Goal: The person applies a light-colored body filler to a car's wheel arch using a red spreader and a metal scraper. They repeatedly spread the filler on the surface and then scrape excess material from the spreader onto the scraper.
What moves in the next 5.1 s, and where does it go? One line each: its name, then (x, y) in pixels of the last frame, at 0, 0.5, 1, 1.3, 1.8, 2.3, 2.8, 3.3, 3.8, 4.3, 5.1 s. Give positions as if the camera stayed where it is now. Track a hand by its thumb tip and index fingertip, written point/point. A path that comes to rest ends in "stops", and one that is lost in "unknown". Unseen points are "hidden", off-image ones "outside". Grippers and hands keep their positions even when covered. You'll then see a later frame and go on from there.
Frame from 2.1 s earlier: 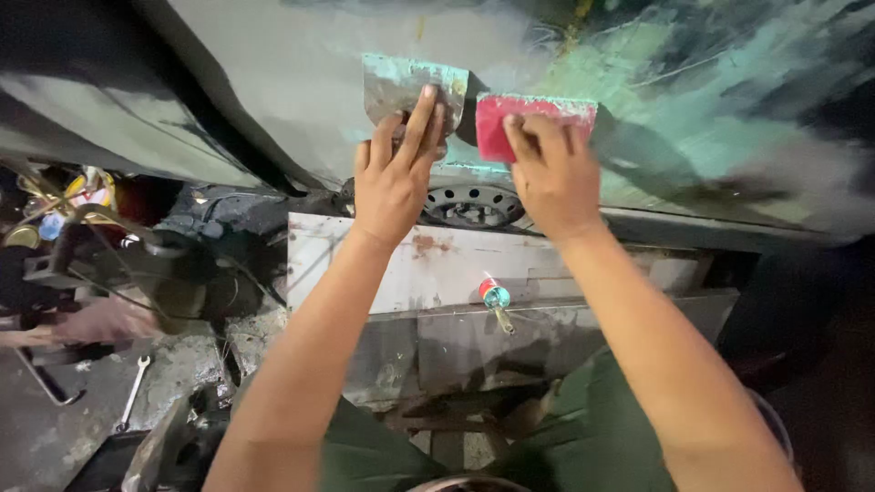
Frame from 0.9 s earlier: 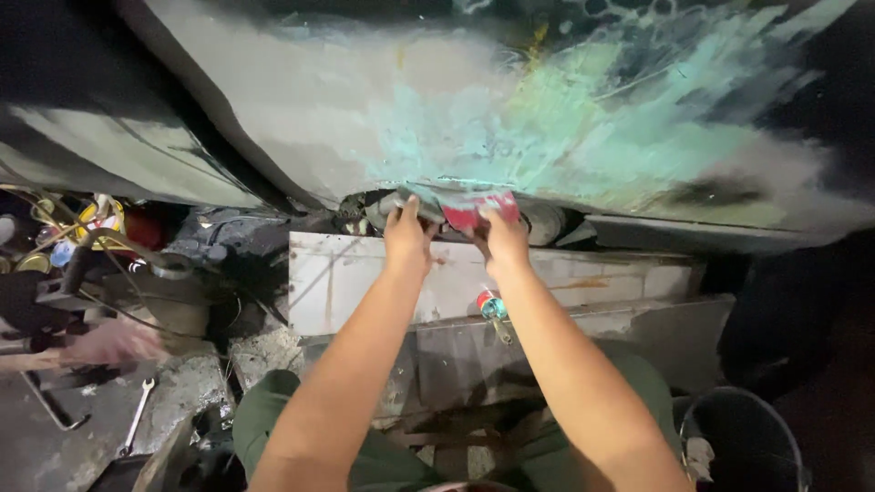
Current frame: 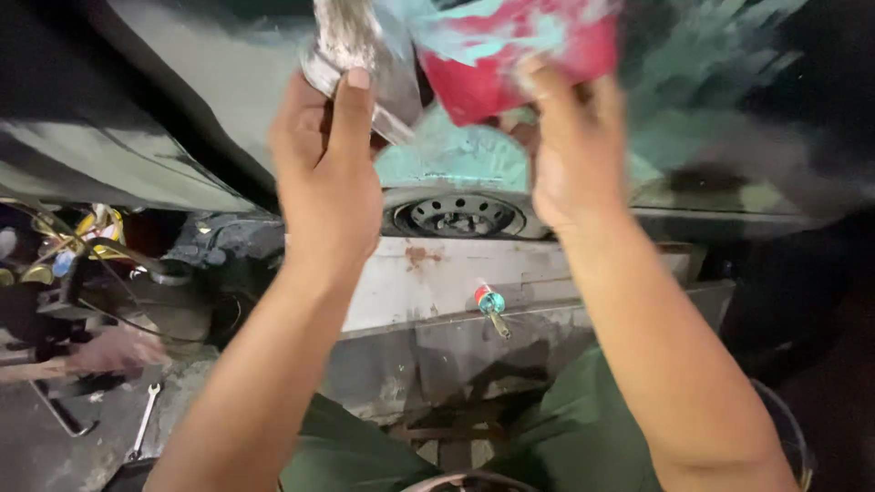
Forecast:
metal scraper: (364, 68) (383, 68) (396, 164) (400, 200) (400, 190) (402, 141) outside (398, 120) (404, 195) (401, 197) (437, 299)
red plastic spreader: (517, 52) (491, 90) (476, 162) (465, 197) (458, 187) (479, 107) outside (498, 123) (476, 205) (469, 182) (576, 216)
left hand: (352, 71)/(371, 56) (388, 117)/(409, 79) (408, 191)/(418, 164) (406, 230)/(414, 201) (397, 181)/(394, 197) (391, 129)/(397, 147) (369, 50)/outside (405, 151)/(423, 119) (417, 226)/(425, 206) (396, 193)/(378, 204) (386, 320)/(391, 285)
right hand: (528, 67)/(548, 46) (472, 106)/(457, 90) (466, 177)/(451, 166) (466, 211)/(461, 200) (467, 182)/(465, 188) (502, 97)/(508, 115) (577, 31)/(582, 2) (485, 129)/(465, 107) (471, 221)/(457, 204) (486, 175)/(491, 174) (602, 232)/(605, 216)

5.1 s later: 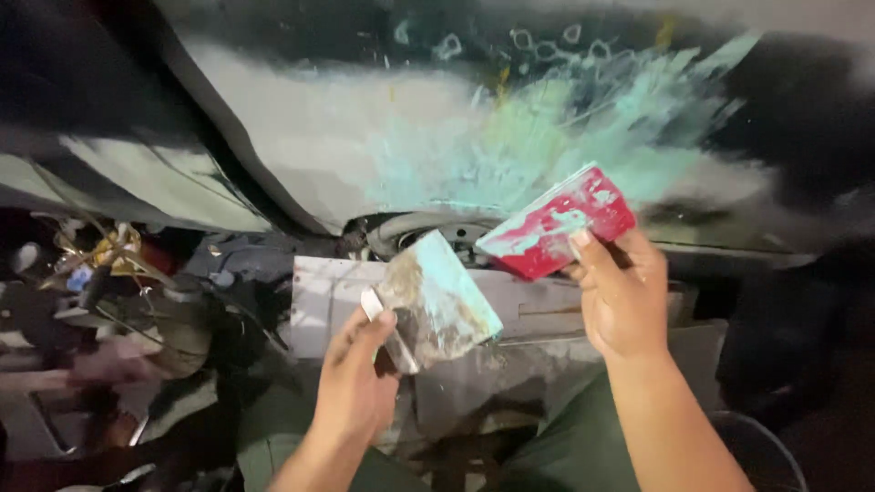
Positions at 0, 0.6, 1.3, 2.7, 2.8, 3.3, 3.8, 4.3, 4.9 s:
metal scraper: (435, 301) (465, 387) (432, 390) (456, 416) (435, 406) (457, 445) (448, 419) (457, 418) (455, 466)
red plastic spreader: (558, 223) (530, 395) (521, 390) (530, 389) (540, 388) (520, 440) (553, 420) (525, 422) (518, 465)
left hand: (388, 314)/(393, 288) (423, 401)/(426, 368) (401, 433)/(405, 386) (426, 438)/(449, 413) (412, 436)/(423, 398) (428, 449)/(446, 424) (413, 461)/(420, 425) (417, 459)/(455, 434) (426, 455)/(442, 433)
right hand: (580, 236)/(582, 222) (563, 408)/(528, 379) (545, 396)/(538, 377) (556, 386)/(549, 373) (572, 390)/(565, 375) (548, 478)/(511, 456) (578, 430)/(574, 416) (555, 427)/(548, 408) outside/(512, 485)

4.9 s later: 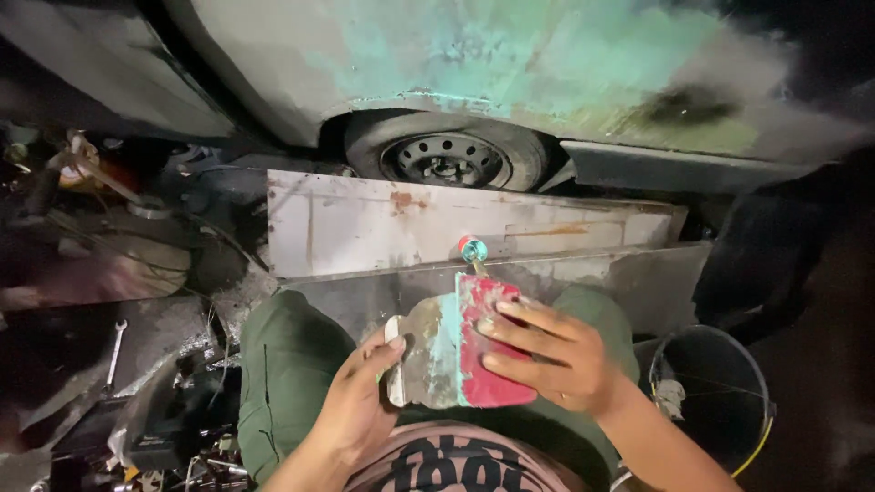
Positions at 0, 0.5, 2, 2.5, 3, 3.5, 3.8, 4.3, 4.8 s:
metal scraper: (432, 353) (414, 314) (425, 340) (458, 368) (464, 379) (464, 381) (461, 387) (442, 359) (396, 300)
red plastic spreader: (495, 340) (528, 342) (521, 363) (552, 304) (487, 306) (491, 313) (494, 329) (500, 363) (546, 356)
left hand: (403, 341)/(420, 323) (363, 332)/(382, 300) (399, 381)/(395, 337) (434, 403)/(443, 395) (440, 409)/(447, 407) (439, 405)/(444, 401) (437, 402)/(436, 408) (422, 372)/(422, 376) (363, 319)/(363, 344)
right hand: (511, 375)/(487, 358) (547, 360)/(534, 339) (546, 394)/(517, 380) (570, 300)/(565, 272) (514, 303)/(489, 284) (521, 311)/(497, 291) (523, 325)/(497, 309) (535, 371)/(509, 353) (571, 350)/(558, 333)

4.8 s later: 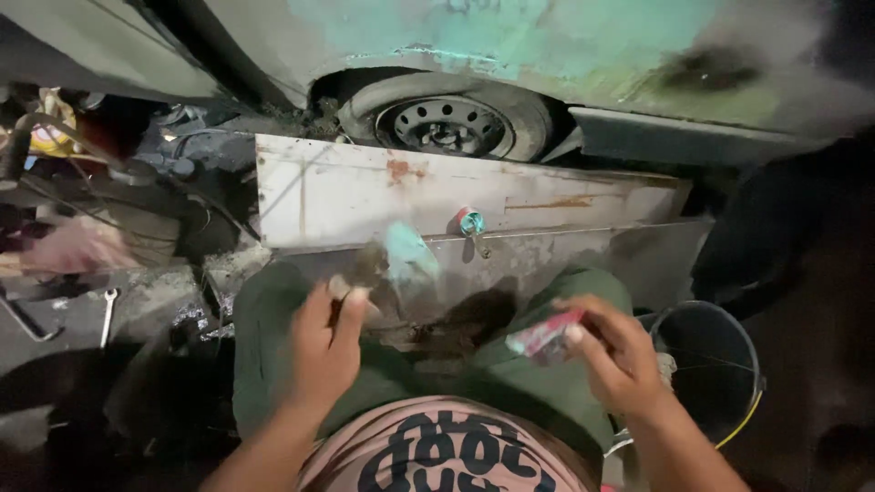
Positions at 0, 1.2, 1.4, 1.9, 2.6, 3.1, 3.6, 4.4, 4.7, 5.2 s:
metal scraper: (392, 276) (429, 299) (430, 303) (420, 299) (440, 301) (460, 311) (427, 292) (424, 281) (475, 310) (436, 298)
red plastic spreader: (547, 335) (553, 304) (527, 330) (519, 332) (488, 305) (493, 302) (502, 279) (531, 298) (501, 283) (500, 300)
left hand: (358, 295)/(358, 321) (383, 320)/(393, 284) (393, 324)/(414, 322) (376, 302)/(395, 277) (420, 340)/(425, 302) (434, 348)/(454, 317) (415, 321)/(415, 285) (387, 313)/(393, 275) (434, 341)/(472, 322) (400, 319)/(426, 306)
right hand: (573, 329)/(560, 312) (576, 314)/(567, 301) (548, 308)/(545, 290) (526, 312)/(514, 289) (513, 301)/(505, 287) (515, 290)/(507, 277) (529, 278)/(524, 262) (541, 311)/(556, 335) (512, 282)/(507, 273) (528, 297)/(518, 284)

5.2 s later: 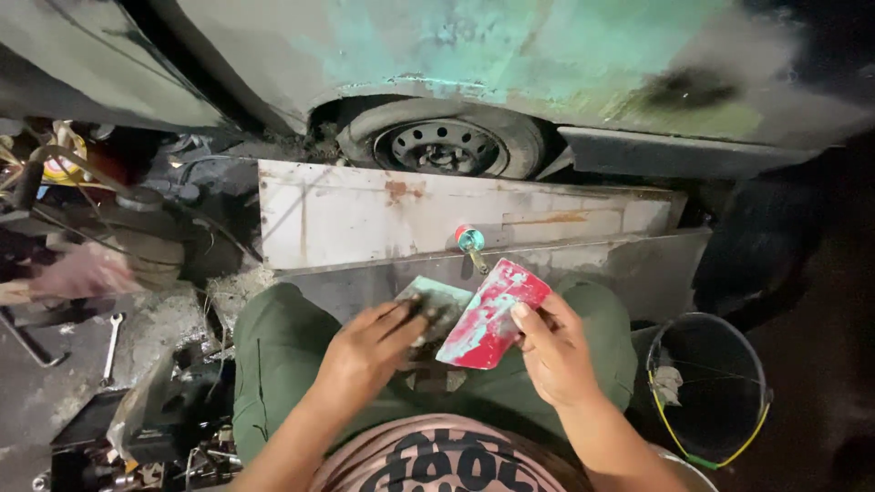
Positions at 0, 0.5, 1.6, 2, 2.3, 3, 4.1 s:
metal scraper: (431, 314) (441, 337) (448, 323) (423, 336) (429, 342) (439, 343) (448, 310)
red plastic spreader: (494, 314) (484, 311) (488, 314) (493, 330) (510, 337) (518, 341) (471, 308)
left hand: (396, 336)/(421, 322) (399, 327)/(411, 308) (415, 362)/(459, 335) (395, 356)/(421, 333) (391, 335)/(409, 321) (397, 341)/(413, 325) (426, 347)/(436, 318)
right hand: (521, 311)/(511, 298) (492, 342)/(475, 323) (504, 310)/(496, 294) (520, 326)/(510, 308) (517, 349)/(513, 332) (538, 378)/(508, 361) (492, 302)/(487, 289)

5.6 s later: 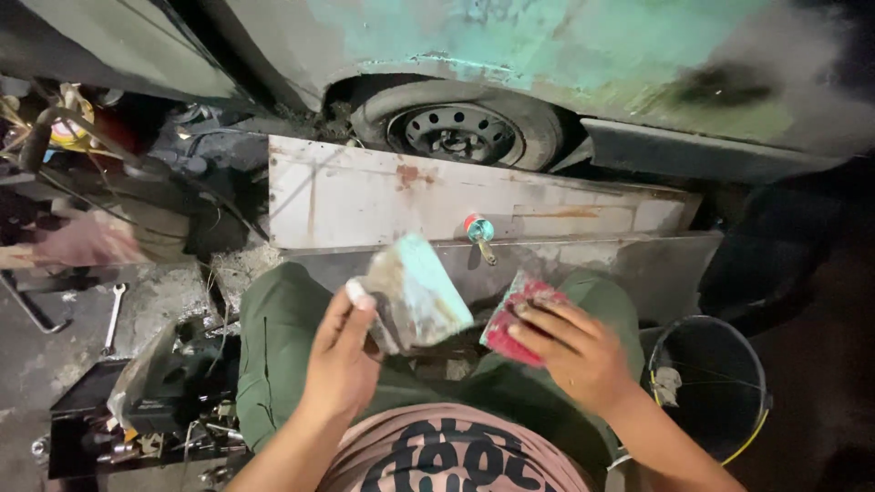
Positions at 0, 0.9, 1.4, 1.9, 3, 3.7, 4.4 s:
metal scraper: (414, 295) (438, 340) (428, 334) (438, 332) (421, 294) (450, 299) (434, 364)
red plastic spreader: (525, 318) (499, 290) (484, 300) (501, 295) (483, 336) (471, 320) (499, 307)
left hand: (366, 305)/(378, 281) (408, 377)/(424, 357) (401, 341)/(406, 348) (412, 330)/(421, 313) (388, 292)/(393, 281) (437, 337)/(446, 301) (393, 382)/(424, 377)
right hand: (524, 340)/(513, 329) (531, 294)/(527, 285) (487, 324)/(477, 309) (515, 315)/(497, 304) (493, 355)/(478, 345) (497, 310)/(492, 297) (523, 301)/(516, 277)

